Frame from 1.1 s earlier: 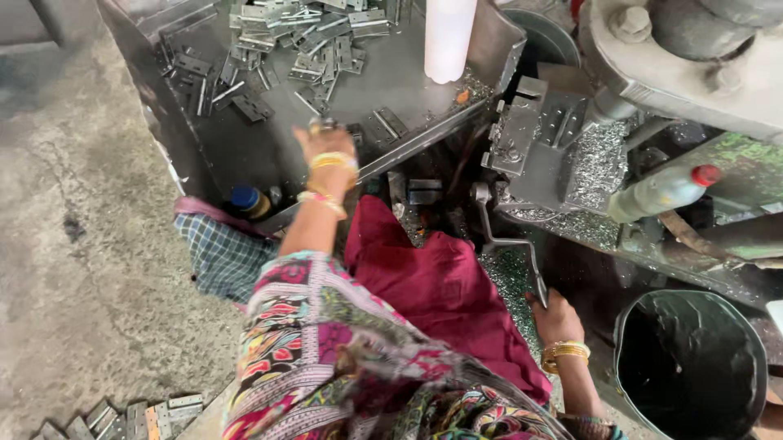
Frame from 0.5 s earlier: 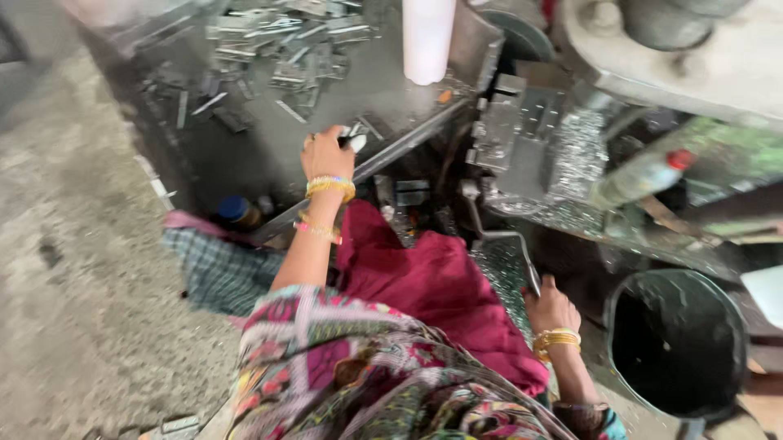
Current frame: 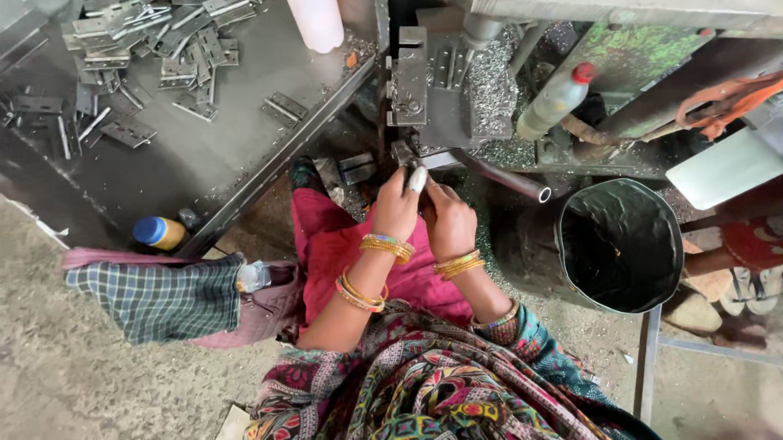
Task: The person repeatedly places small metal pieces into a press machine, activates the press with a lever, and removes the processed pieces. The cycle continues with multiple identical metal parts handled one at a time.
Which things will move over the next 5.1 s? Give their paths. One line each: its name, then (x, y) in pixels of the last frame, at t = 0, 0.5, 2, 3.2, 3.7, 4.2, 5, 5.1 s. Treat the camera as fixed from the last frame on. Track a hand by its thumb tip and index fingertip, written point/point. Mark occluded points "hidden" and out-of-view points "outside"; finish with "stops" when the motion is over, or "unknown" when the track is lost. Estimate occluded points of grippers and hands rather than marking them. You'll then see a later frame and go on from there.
bent metal crank lever: (471, 163) (471, 163) (466, 200) (460, 199) (467, 198) (457, 209) (455, 211) (455, 200)
small steel hinge: (412, 171) (436, 150) hidden hidden hidden hidden hidden hidden
left hand: (420, 171)/(417, 172) (435, 146)/(429, 145) (439, 123)/(438, 105) (453, 145)/(442, 119) (458, 135)/(452, 131) (442, 131)/(435, 122) (442, 137)/(430, 129) (443, 132)/(432, 119)
right hand: (431, 206)/(428, 178) (449, 164)/(447, 150) (478, 244)/(495, 247) (487, 220)/(505, 207) (485, 209)/(496, 193) (470, 247)/(486, 247) (471, 249)/(484, 247) (471, 244)/(484, 238)

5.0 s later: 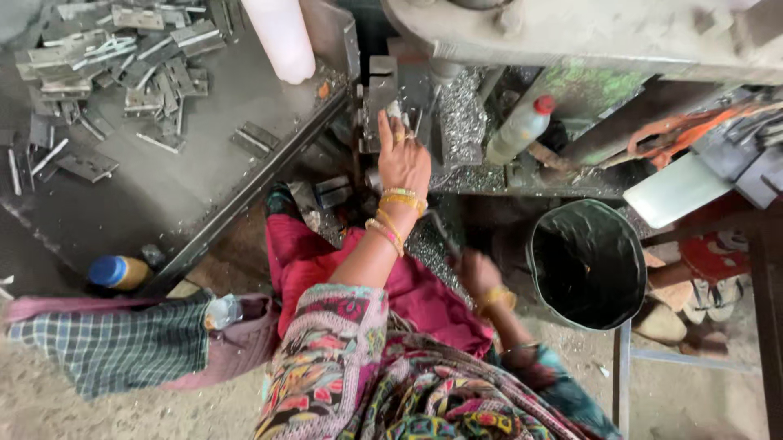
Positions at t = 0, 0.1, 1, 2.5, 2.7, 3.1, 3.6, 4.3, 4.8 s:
bent metal crank lever: (436, 222) (435, 212) (445, 211) (445, 208) (445, 210) (451, 212) (447, 207) (433, 210) (443, 203)
small steel hinge: (254, 139) (254, 139) (254, 139) hidden (280, 134) (281, 127) (264, 127) (407, 131) (434, 135)
left hand: (420, 152)/(408, 144) (421, 147)/(409, 134) (417, 133)/(415, 119) (271, 130)/(237, 110) (281, 132)/(261, 124) (281, 128)/(285, 105) (285, 141)/(248, 125) (397, 130)/(396, 119) (436, 151)/(416, 141)
right hand: (453, 259)/(465, 257) (453, 254)/(465, 247) (459, 260)/(472, 261) (467, 257)/(473, 253) (467, 255)/(475, 254) (472, 259)/(479, 253) (465, 255)/(477, 253) (449, 259)/(465, 258) (460, 238)/(480, 232)

